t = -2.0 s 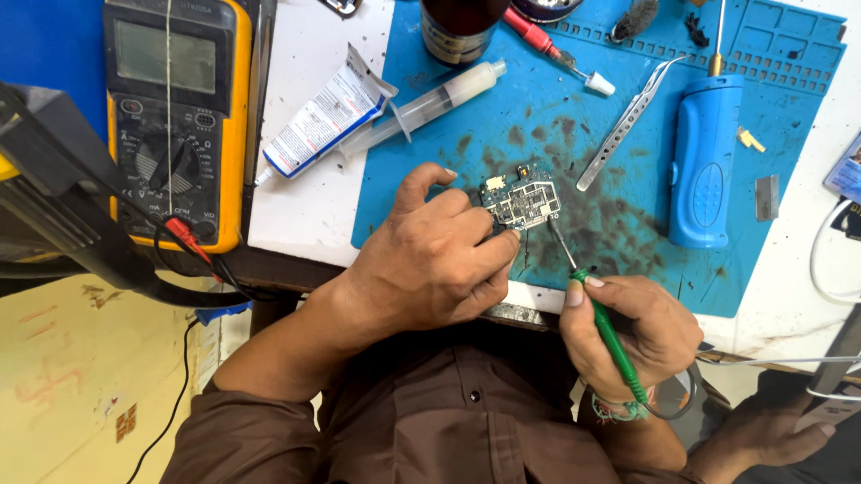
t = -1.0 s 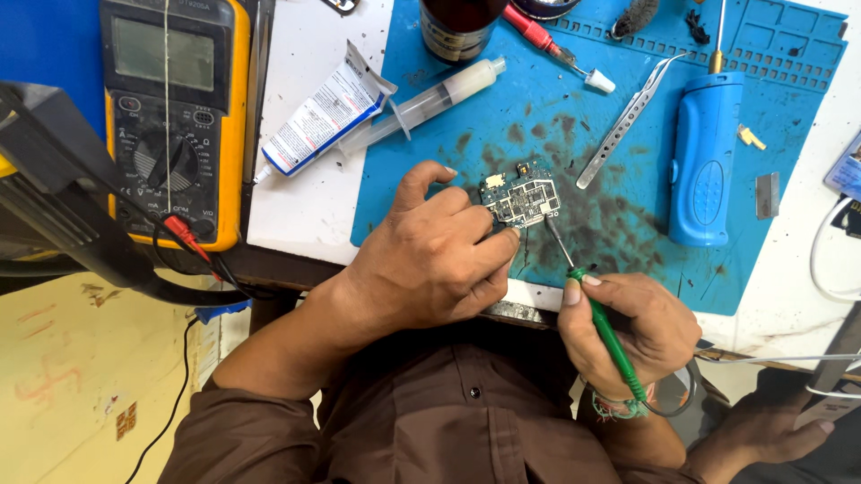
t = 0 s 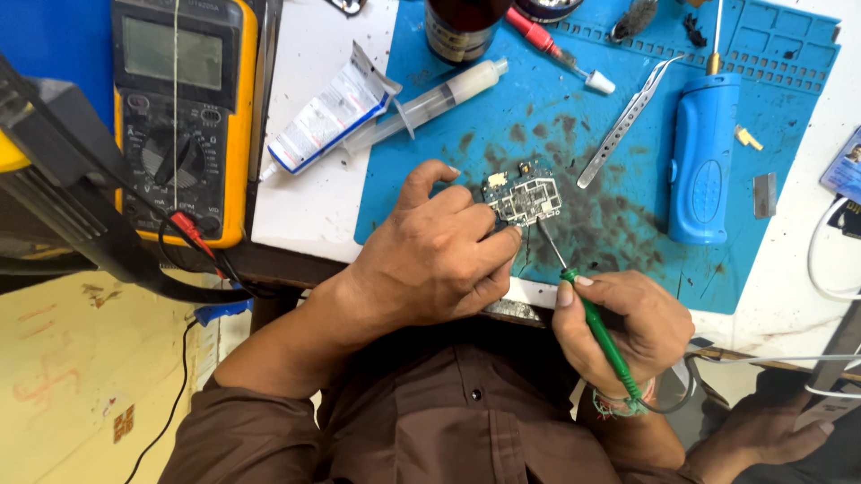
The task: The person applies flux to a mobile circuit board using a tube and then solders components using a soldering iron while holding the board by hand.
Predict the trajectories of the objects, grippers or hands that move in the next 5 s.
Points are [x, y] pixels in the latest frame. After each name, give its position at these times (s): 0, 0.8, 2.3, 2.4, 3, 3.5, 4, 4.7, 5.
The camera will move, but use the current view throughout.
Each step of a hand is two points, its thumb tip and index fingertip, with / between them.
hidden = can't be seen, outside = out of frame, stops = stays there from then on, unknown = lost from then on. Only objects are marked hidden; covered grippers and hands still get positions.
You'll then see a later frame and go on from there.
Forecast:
left hand: [509, 253]/[502, 243] [512, 248]/[497, 245] [513, 252]/[497, 250] [514, 252]/[500, 248] [513, 253]/[496, 252] [513, 252]/[496, 251] [513, 254]/[496, 250] [513, 252]/[496, 253] [505, 233]/[490, 227]
right hand: [570, 281]/[588, 281] [556, 283]/[574, 279] [554, 286]/[575, 284] [554, 285]/[574, 284] [553, 287]/[574, 284] [554, 289]/[572, 285] [551, 288]/[569, 284] stops

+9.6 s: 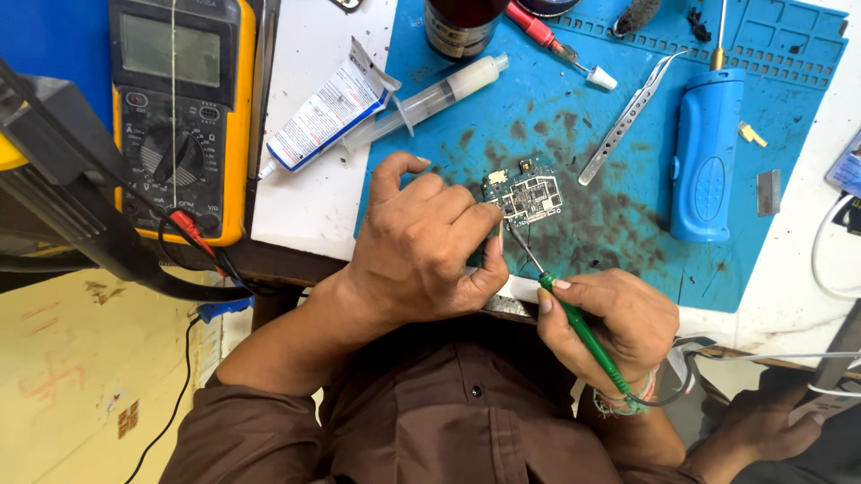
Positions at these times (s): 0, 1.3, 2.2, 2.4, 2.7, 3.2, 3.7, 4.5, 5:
green soldering iron: [573, 315] [607, 315] [585, 318] [586, 319] [584, 317] [585, 318] [582, 315] stops
left hand: [496, 241]/[488, 218] [504, 245]/[502, 217] [502, 247]/[504, 211] stops
right hand: [544, 287]/[562, 283] [581, 281]/[601, 283] [561, 287]/[577, 286] [564, 287]/[577, 286] [562, 286]/[577, 285] [560, 286]/[575, 285] [558, 287]/[575, 285] [547, 289]/[564, 284] [548, 286]/[564, 280]

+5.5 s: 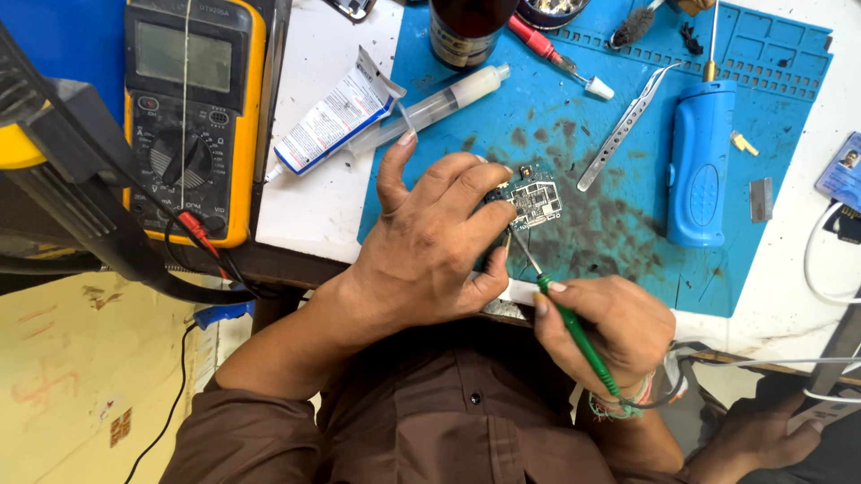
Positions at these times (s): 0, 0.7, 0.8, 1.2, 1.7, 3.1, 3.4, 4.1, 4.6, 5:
green soldering iron: [570, 320] [606, 315] [605, 315] [596, 313] stops
left hand: [504, 250]/[507, 211] [514, 258]/[518, 209] [510, 259]/[518, 224] [511, 255]/[516, 235] stops
right hand: [550, 293]/[567, 286] [580, 280]/[600, 278] [578, 280]/[596, 279] [570, 281]/[586, 277] [568, 282]/[585, 279] [571, 284]/[587, 282] stops

